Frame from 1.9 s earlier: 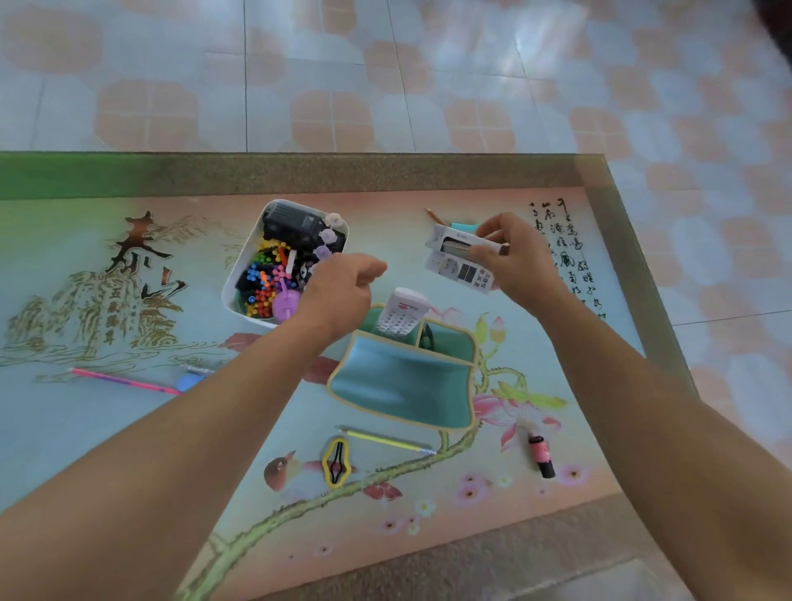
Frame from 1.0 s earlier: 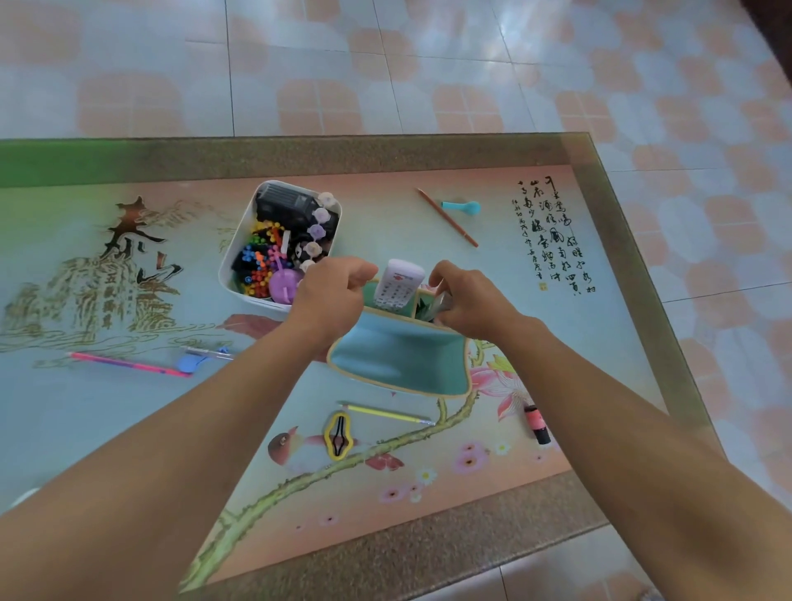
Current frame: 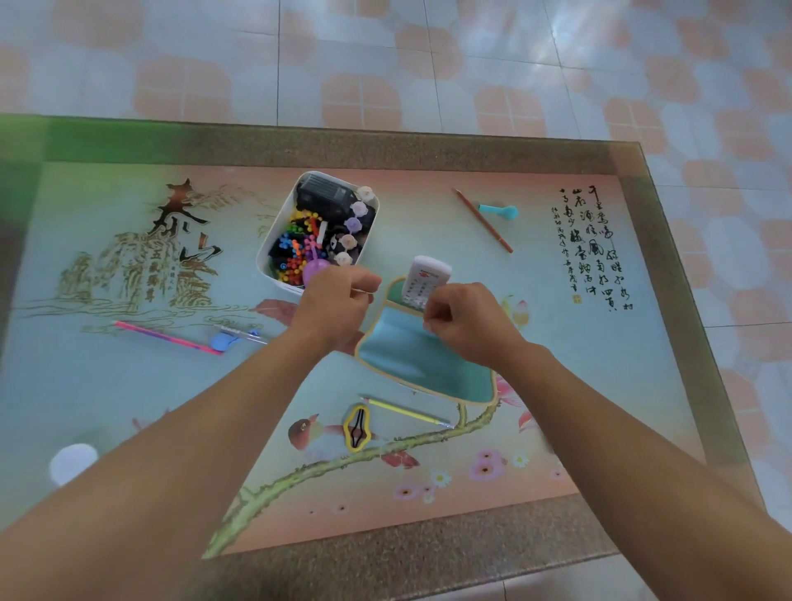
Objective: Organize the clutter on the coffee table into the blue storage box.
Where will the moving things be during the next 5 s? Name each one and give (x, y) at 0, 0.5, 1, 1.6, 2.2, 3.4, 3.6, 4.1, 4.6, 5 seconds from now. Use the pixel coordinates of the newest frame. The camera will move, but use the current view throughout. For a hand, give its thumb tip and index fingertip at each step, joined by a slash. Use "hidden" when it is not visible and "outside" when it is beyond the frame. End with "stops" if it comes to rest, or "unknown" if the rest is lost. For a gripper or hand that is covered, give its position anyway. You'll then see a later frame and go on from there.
pink pen: (167, 337) (167, 337) (169, 346) (274, 348) (360, 390) (524, 259) (499, 276) (479, 287) (459, 298) (459, 298)
silver pen: (241, 333) (241, 333) (235, 335) (347, 398) (405, 420) (532, 266) (511, 279) hidden hidden hidden
yellow pen: (407, 413) (407, 413) (407, 413) (407, 413) (393, 401) (538, 238) (507, 258) (487, 283) (468, 306) (468, 306)
left hand: (357, 292)/(374, 279) (159, 354)/(182, 340) (162, 358)/(174, 346) (268, 348)/(263, 356) (360, 394)/(337, 409) (455, 207)/(470, 217) (445, 208)/(460, 220) (479, 212)/(489, 228) (495, 191)/(503, 209) (484, 189)/(485, 213)
right hand: (435, 320)/(428, 324) (286, 370)/(279, 376) (262, 341)/(267, 325) (364, 402)/(365, 388) (416, 429)/(421, 415) (506, 283)/(505, 270) (488, 298)/(486, 284) (475, 307)/(479, 295) (504, 223)/(500, 222) (496, 244)/(496, 238)

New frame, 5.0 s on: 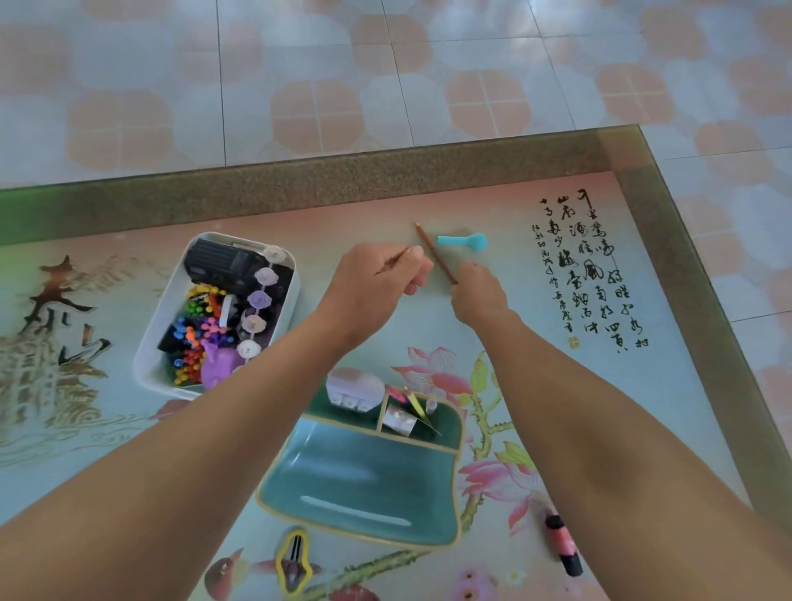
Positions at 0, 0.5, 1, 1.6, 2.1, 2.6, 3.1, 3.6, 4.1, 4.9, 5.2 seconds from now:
brown pencil: (439, 259) (512, 326) (436, 402) stops
yellow and black clip: (293, 561) (293, 561) (293, 561) (294, 559) (280, 524) (189, 473) (176, 488) (89, 530) (78, 550) (157, 536) (357, 508)
blue plastic scoop: (94, 492) (94, 492) (94, 492) (94, 492) (94, 492) (101, 498) (100, 507) outside outside (51, 569) (244, 522)
yellow coil hair tie: (160, 500) (160, 500) (160, 500) (160, 500) (160, 500) (160, 500) (133, 534) (26, 600) outside outside (302, 552)
round white lid: outside outside outside outside outside outside outside outside outside outside (192, 535)
left hand: (415, 247)/(424, 275) (417, 280)/(438, 301) (317, 452)/(344, 465) outside outside/(99, 597) (66, 510)/(86, 470) (56, 523)/(75, 506) outside outside outside (201, 570)/(198, 520)
right hand: (465, 286)/(466, 276) (479, 370)/(475, 365) (459, 430)/(464, 409) (270, 587)/(291, 576) (245, 556)/(246, 575) (150, 509)/(171, 497) (148, 516)/(146, 530) (37, 581)/(29, 585) (29, 600)/outside (100, 584)/(117, 573) (306, 541)/(333, 548)

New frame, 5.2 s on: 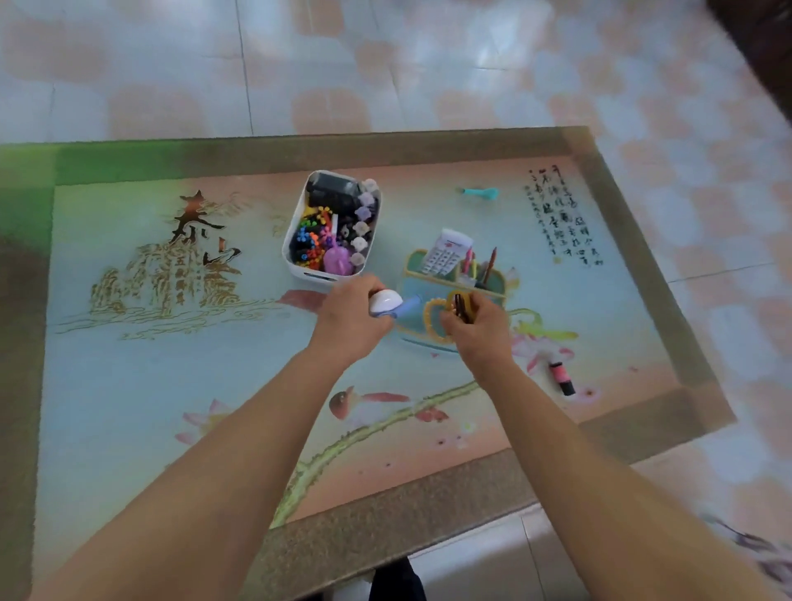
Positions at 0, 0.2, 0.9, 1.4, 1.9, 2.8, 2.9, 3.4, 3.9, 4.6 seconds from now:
yellow and black clip: (462, 306) (484, 304) (448, 320) (466, 320) stops
blue plastic scoop: (402, 309) (452, 308) hidden hidden (434, 310) stops
yellow coil hair tie: (439, 320) (469, 324) hidden hidden (462, 332) stops
round white lid: (385, 302) (436, 303) hidden hidden (425, 313) stops
pink and black tube: (562, 378) (562, 378) (562, 378) (562, 378) (563, 375) (556, 289) (544, 293) (440, 327) (438, 328) (444, 327)
left hand: (394, 318)/(385, 297) (437, 310)/(433, 294) (422, 318)/(418, 310) (459, 314)/(459, 315) (558, 343)/(552, 350) (546, 271)/(540, 277) (528, 273)/(523, 279) (434, 286)/(429, 295) (430, 282)/(425, 289) (498, 167)/(483, 187)
right hand: (440, 316)/(455, 320) (469, 311)/(481, 308) (462, 321)/(456, 315) (511, 323)/(504, 325) (574, 375)/(582, 363) (556, 280)/(556, 286) (543, 285)/(547, 290) (445, 323)/(448, 331) (443, 323)/(443, 324) (517, 202)/(517, 209)

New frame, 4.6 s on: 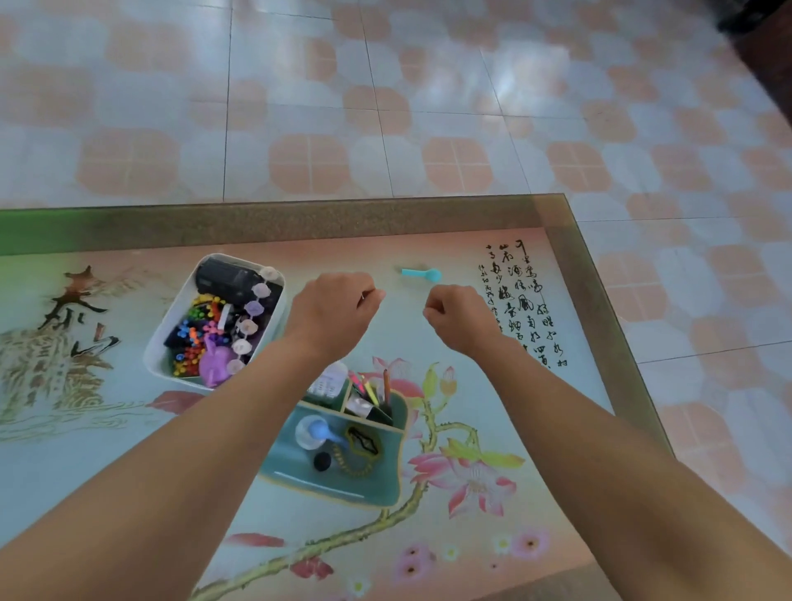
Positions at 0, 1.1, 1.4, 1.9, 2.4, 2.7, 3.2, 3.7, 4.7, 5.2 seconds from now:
teal plastic scoop: (422, 274) (400, 333) hidden hidden hidden hidden (670, 494) stops
blue storage box: (339, 442) (339, 442) (339, 442) (324, 439) (341, 429) (377, 431) (567, 492) (677, 539) (705, 534) (681, 534)
left hand: (380, 283)/(359, 308) (340, 295)/(348, 298) (314, 352)/(324, 353) (261, 418)/(266, 403) (259, 434)/(272, 414) (294, 425)/(313, 401) (537, 454)/(555, 439) (684, 500)/(688, 485) (740, 511)/(753, 483) (527, 430)/(521, 437)
right hand: (433, 308)/(432, 316) (404, 344)/(398, 326) (331, 433)/(324, 430) (366, 439)/(369, 439) (395, 456)/(397, 442) (433, 476)/(426, 461) (633, 580)/(620, 562) outside outside (550, 454)/(542, 437)

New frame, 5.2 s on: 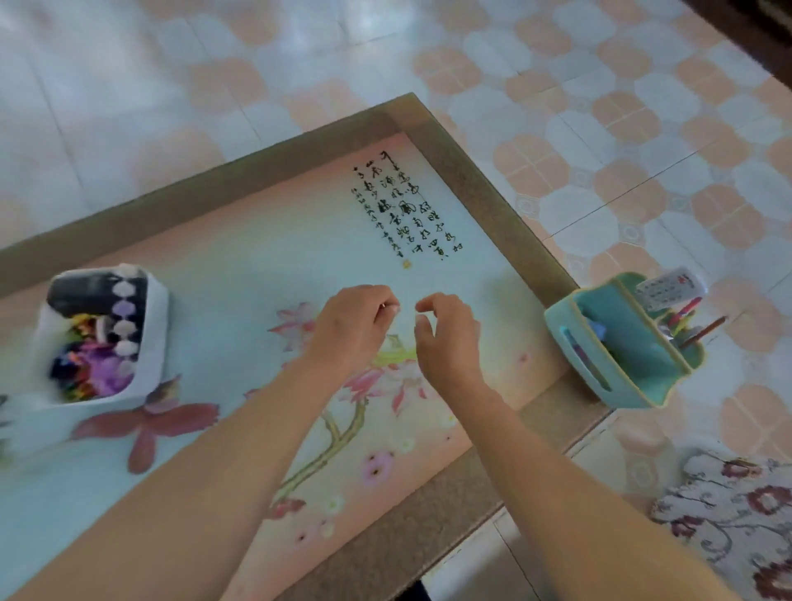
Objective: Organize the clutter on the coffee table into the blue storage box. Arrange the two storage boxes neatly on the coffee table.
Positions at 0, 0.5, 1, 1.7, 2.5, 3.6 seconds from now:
white storage box with trinkets: (101, 338) (101, 338) (128, 331) (233, 301) (517, 234) (532, 256)
left hand: (391, 301)/(393, 310) (19, 359)/(38, 338) (33, 355)/(40, 351) (154, 307)/(161, 304) (489, 251)/(491, 246) (516, 269)/(508, 261)
right hand: (425, 315)/(418, 304) (152, 353)/(173, 340) (141, 335)/(148, 330) (259, 295)/(258, 299) (562, 215)/(557, 222) (582, 243)/(575, 239)

